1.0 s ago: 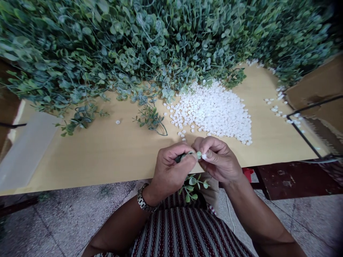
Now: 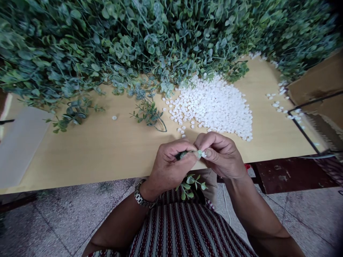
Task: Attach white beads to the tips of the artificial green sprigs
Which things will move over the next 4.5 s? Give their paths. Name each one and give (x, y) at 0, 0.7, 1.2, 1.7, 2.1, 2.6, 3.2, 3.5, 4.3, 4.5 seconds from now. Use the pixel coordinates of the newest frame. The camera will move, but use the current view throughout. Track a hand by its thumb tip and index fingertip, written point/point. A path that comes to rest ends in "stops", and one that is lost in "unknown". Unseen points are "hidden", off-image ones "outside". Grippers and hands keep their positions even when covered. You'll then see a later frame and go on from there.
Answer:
green artificial sprig: (191, 178) (190, 178) (189, 178) (187, 176) (191, 161) (195, 172) (191, 165) (188, 164) (197, 171) (196, 171)
small white bead: (204, 154) (203, 154) (202, 154) (195, 139) hidden hidden hidden hidden hidden hidden
small white bead: hidden hidden hidden hidden (213, 140) (213, 140) (213, 140) (212, 144) (212, 158) (210, 159)
left hand: (199, 155)/(201, 164) (198, 154)/(201, 163) (197, 155)/(198, 164) (191, 142)/(192, 152) (192, 142)/(191, 145) (202, 161)/(203, 154) (186, 148)/(188, 151) (190, 147)/(189, 152) (204, 158)/(207, 163) (202, 157)/(206, 162)
right hand: (202, 153)/(203, 153) (202, 153)/(203, 153) (201, 154)/(203, 154) (214, 149)/(210, 140) (196, 170)/(193, 163) (196, 157)/(198, 160) (209, 160)/(201, 150) (214, 142)/(208, 141) (213, 157)/(211, 158) (211, 158)/(209, 158)

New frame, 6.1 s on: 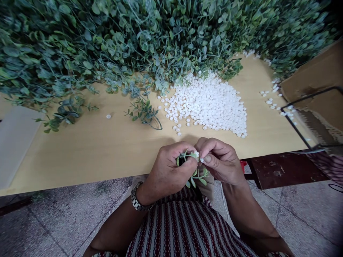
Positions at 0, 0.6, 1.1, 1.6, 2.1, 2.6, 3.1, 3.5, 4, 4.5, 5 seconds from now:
green artificial sprig: (193, 171) (193, 168) (192, 164) (180, 169) (165, 180) (165, 168) (172, 170) (183, 172) (191, 173) (190, 170) (187, 169)
small white bead: hidden hidden hidden hidden hidden hidden hidden (202, 153) (204, 162) (202, 165) (200, 167)
left hand: (191, 159)/(198, 163) (191, 158)/(197, 163) (197, 154)/(197, 159) (175, 159)/(187, 146) (170, 173)/(171, 172) (166, 157)/(166, 159) (172, 158)/(173, 159) (184, 158)/(190, 159) (194, 163)/(199, 169) (193, 164)/(197, 176) (189, 165)/(195, 176)
right hand: (203, 159)/(202, 159) (199, 158)/(200, 156) (200, 153)/(201, 151) (193, 165)/(196, 171) (171, 170)/(172, 178) (180, 136)/(176, 136) (187, 141)/(185, 143) (201, 154)/(201, 151) (204, 161)/(207, 160) (204, 166)/(205, 164) (201, 168)/(201, 166)

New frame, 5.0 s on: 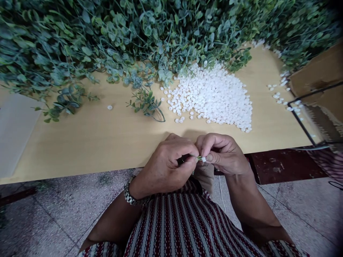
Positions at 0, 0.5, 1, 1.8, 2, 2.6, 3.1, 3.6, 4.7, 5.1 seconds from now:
green artificial sprig: (190, 161) (188, 160) (189, 162) (192, 169) hidden hidden hidden hidden hidden hidden
green artificial sprig: (146, 103) (146, 103) (146, 103) (146, 103) (146, 103) (144, 111) (153, 129) (150, 129) (173, 139) (175, 143)
small white bead: (204, 159) (200, 159) (197, 156) hidden hidden hidden hidden hidden hidden hidden
left hand: (192, 157)/(198, 168) (193, 155)/(195, 168) (193, 153)/(198, 165) (196, 154)/(196, 151) unknown
right hand: (205, 160)/(205, 158) (201, 160)/(202, 157) (198, 156)/(200, 155) (220, 138)/(216, 141) (217, 139)/(213, 142) (158, 116)/(164, 123) (165, 149)/(177, 162) (189, 116)/(185, 118) (197, 134)/(196, 134) (197, 142)/(196, 141)

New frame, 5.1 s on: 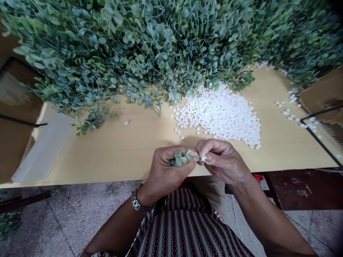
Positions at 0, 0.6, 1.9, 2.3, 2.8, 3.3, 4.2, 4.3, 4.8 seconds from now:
green artificial sprig: (183, 158) (184, 160) (190, 158) (192, 158) (191, 156) (195, 160) (156, 153) (157, 153) (167, 158)
small white bead: (203, 158) (201, 163) (203, 160) (206, 162) (203, 152) (195, 154) (178, 156) (179, 157) (189, 162)
left hand: (195, 160)/(200, 162) (197, 163)/(193, 173) (203, 159)/(203, 169) (209, 161)/(204, 169) (194, 155)/(192, 155) (200, 158)/(197, 160) (167, 150)/(164, 149) (167, 151)/(163, 149) (175, 151)/(174, 157)
right hand: (204, 158)/(203, 158) (202, 163)/(200, 162) (202, 160)/(204, 159) (204, 160)/(206, 158) (207, 153)/(207, 154) (202, 153)/(201, 158) (183, 135)/(180, 137) (179, 137)/(178, 138) (184, 146)/(186, 147)

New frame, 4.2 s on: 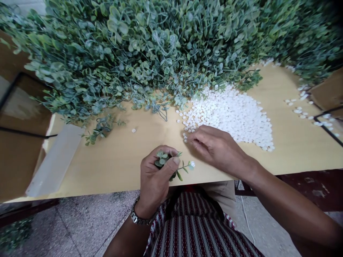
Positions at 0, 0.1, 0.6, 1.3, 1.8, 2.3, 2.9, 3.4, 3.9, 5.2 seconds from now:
green artificial sprig: (171, 163) (172, 164) (183, 167) (201, 173) (206, 176) (207, 177) (206, 180) (205, 179) (207, 178) (215, 175)
small white bead: (192, 164) (193, 165) (204, 170) (223, 184) (225, 191) (223, 194) (222, 196) (219, 198) (218, 198) hidden
small white bead: hidden hidden (197, 152) (211, 163) (217, 165) (223, 171) (220, 174) (217, 172) hidden hidden
left hand: (180, 158)/(176, 157) (180, 159)/(176, 157) (187, 159)/(188, 165) (208, 169)/(211, 174) (215, 171)/(215, 171) (212, 172)/(218, 177) (213, 173)/(220, 181) (211, 171)/(217, 180) (213, 170)/(217, 179) (219, 176)/(222, 168)
right hand: (194, 141)/(190, 142) (189, 142)/(188, 143) (198, 153)/(199, 154) (214, 165)/(214, 160) (216, 167)/(219, 165) (221, 171)/(222, 171) (221, 172)/(221, 173) (216, 171)/(219, 172) (216, 172)/(219, 172) (221, 167)/(223, 172)

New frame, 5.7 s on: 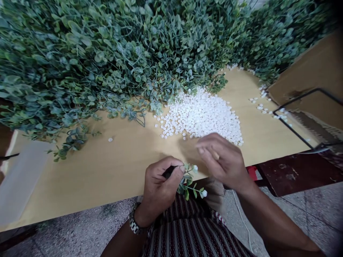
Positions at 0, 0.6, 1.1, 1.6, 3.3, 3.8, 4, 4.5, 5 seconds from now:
green artificial sprig: (134, 113) (134, 113) (134, 113) (134, 113) (134, 113) (134, 113) (134, 113) (135, 136) (152, 158)
small white bead: (204, 193) (198, 195) (200, 201) (200, 198) (198, 194) hidden hidden hidden hidden
small white bead: (195, 168) (193, 168) (197, 174) (197, 174) (194, 178) hidden hidden hidden hidden
small white bead: hidden (188, 147) (194, 168) (193, 169) hidden hidden hidden hidden hidden
left hand: (184, 167)/(187, 175) (184, 166)/(185, 164) (188, 168)/(188, 171) (185, 169)/(188, 173) (185, 167)/(187, 174) unknown
right hand: (199, 151)/(194, 155) (190, 147)/(191, 150) (194, 166)/(194, 167) (193, 168)/(193, 168) (185, 168)/(188, 168) (214, 152)/(211, 155) (178, 143)/(176, 147) (139, 147)/(144, 150) (150, 189)/(147, 188)

